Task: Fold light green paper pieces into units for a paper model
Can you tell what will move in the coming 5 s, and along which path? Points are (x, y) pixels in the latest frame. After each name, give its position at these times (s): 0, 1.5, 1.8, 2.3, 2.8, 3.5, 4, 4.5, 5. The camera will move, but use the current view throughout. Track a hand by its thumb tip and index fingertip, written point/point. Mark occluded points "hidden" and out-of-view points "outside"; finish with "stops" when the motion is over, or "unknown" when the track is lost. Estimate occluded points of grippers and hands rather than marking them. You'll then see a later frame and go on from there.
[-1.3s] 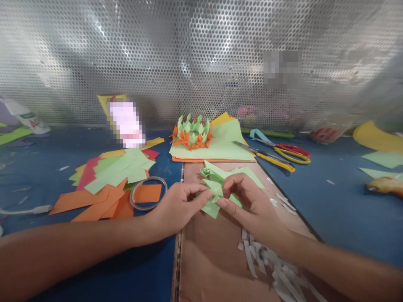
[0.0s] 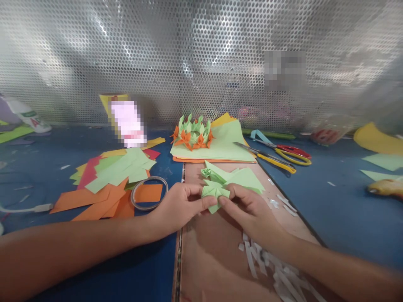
light green folded paper unit: (215, 195) (213, 205) (213, 204) (212, 201) (213, 200) (213, 197) stops
left hand: (217, 200)/(214, 209) (217, 212)/(211, 221) (221, 210)/(218, 216) (220, 206)/(217, 213) (221, 202)/(222, 208) (217, 193)/(221, 200) (218, 198)/(218, 206) (218, 202)/(220, 205) (219, 203)/(220, 207)
right hand: (221, 197)/(233, 209) (222, 201)/(222, 205) (222, 202)/(221, 206) (220, 198)/(220, 198) (224, 200)/(217, 199) (223, 201)/(218, 200) (221, 200)/(220, 197) (222, 200)/(218, 199) (222, 202)/(215, 198)

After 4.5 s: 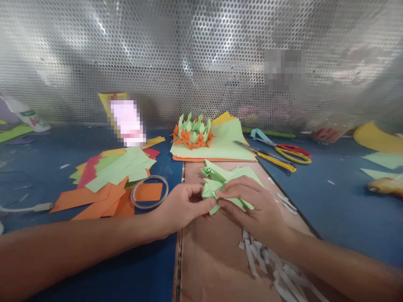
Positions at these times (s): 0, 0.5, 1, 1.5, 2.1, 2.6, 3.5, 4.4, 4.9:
light green folded paper unit: (212, 195) (212, 195) (212, 196) (212, 194) (213, 194) (213, 196) (215, 205) (219, 209) (217, 198)
left hand: (218, 201)/(220, 204) (219, 202)/(220, 206) (220, 203)/(220, 207) (221, 200)/(222, 201) (220, 199)/(222, 200) (219, 201)/(213, 206) (219, 212)/(214, 216) (223, 203)/(212, 219) (225, 206)/(219, 208)
right hand: (223, 198)/(219, 197) (222, 200)/(216, 196) (223, 202)/(217, 200) (224, 204)/(216, 197) (220, 196)/(220, 199) (220, 195)/(224, 203) (216, 200)/(219, 209) (221, 199)/(221, 208) (222, 195)/(220, 202)

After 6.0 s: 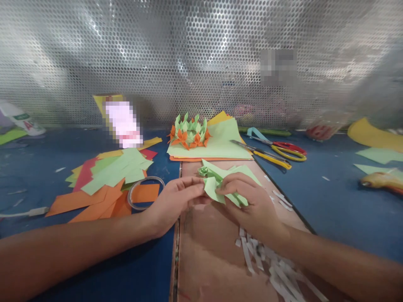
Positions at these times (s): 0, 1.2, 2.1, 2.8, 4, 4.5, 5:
light green folded paper unit: (213, 190) (206, 189) (208, 192) (207, 193) (210, 202) (209, 199) (208, 202)
left hand: (209, 184)/(212, 188) (213, 196)/(209, 182) (214, 201)/(217, 190) (215, 204)/(209, 191) (214, 203)/(216, 196) (212, 191)/(216, 189) (210, 188)/(216, 191)
right hand: (224, 196)/(220, 197) (216, 197)/(216, 200) (215, 198)/(222, 205) (215, 197)/(225, 193) (216, 194)/(216, 195) (216, 195)/(219, 193) (218, 199)/(213, 200)

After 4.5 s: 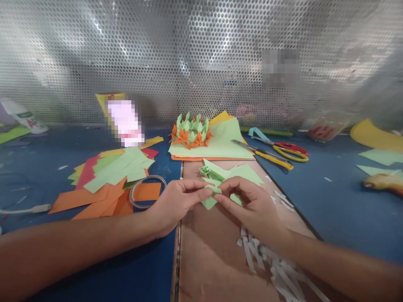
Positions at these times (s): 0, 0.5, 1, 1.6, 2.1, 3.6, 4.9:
light green folded paper unit: (210, 198) (210, 201) (209, 202) (210, 202) (212, 205) (210, 204) (213, 206)
left hand: (214, 191)/(218, 188) (212, 188)/(218, 190) (213, 190)/(219, 192) (214, 190)/(221, 192) (217, 199)/(220, 194) (214, 199)/(218, 188) (218, 203)/(207, 190)
right hand: (218, 195)/(221, 193) (220, 199)/(215, 199) (222, 203)/(215, 206) (224, 202)/(216, 206) (225, 206)/(215, 208) (216, 195)/(221, 201) (217, 192)/(218, 203)

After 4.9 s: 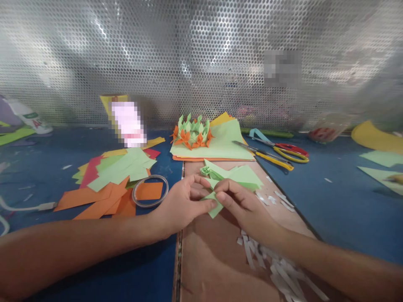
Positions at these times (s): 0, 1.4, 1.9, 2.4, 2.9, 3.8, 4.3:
left hand: (218, 202)/(208, 189) (219, 203)/(213, 189) (215, 197)/(216, 189) (213, 193)/(215, 187) (213, 194)/(217, 187) (217, 195)/(216, 185) (213, 197)/(213, 177)
right hand: (218, 191)/(219, 202) (219, 201)/(215, 203) (220, 200)/(215, 203) (220, 198)/(215, 198) (221, 198)/(215, 198) (225, 199)/(218, 203) (220, 196)/(223, 195)

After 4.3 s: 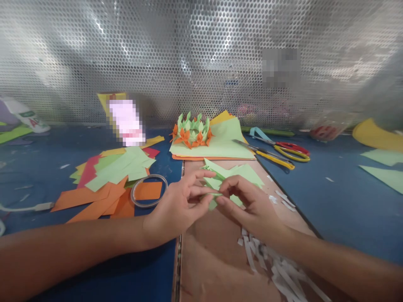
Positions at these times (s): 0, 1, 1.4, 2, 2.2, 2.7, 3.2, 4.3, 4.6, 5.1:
light green folded paper unit: (214, 200) (213, 203) (216, 197) (218, 195) (219, 194) (219, 198) (220, 198) (217, 190) stops
left hand: (213, 197)/(213, 177) (215, 197)/(211, 193) (211, 184)/(216, 187) (215, 187)/(216, 185) (214, 188)/(215, 184) (219, 197)/(214, 189) (219, 195)/(209, 192) (215, 188)/(211, 190) (217, 191)/(211, 190) (215, 189)/(213, 186)
right hand: (220, 197)/(224, 195) (217, 199)/(219, 199) (222, 187)/(221, 186) (222, 184)/(222, 187) (223, 183)/(219, 182) (222, 187)/(219, 188) (222, 188)/(219, 190) (226, 188)/(220, 182) (224, 191)/(223, 188) (226, 195)/(224, 185)

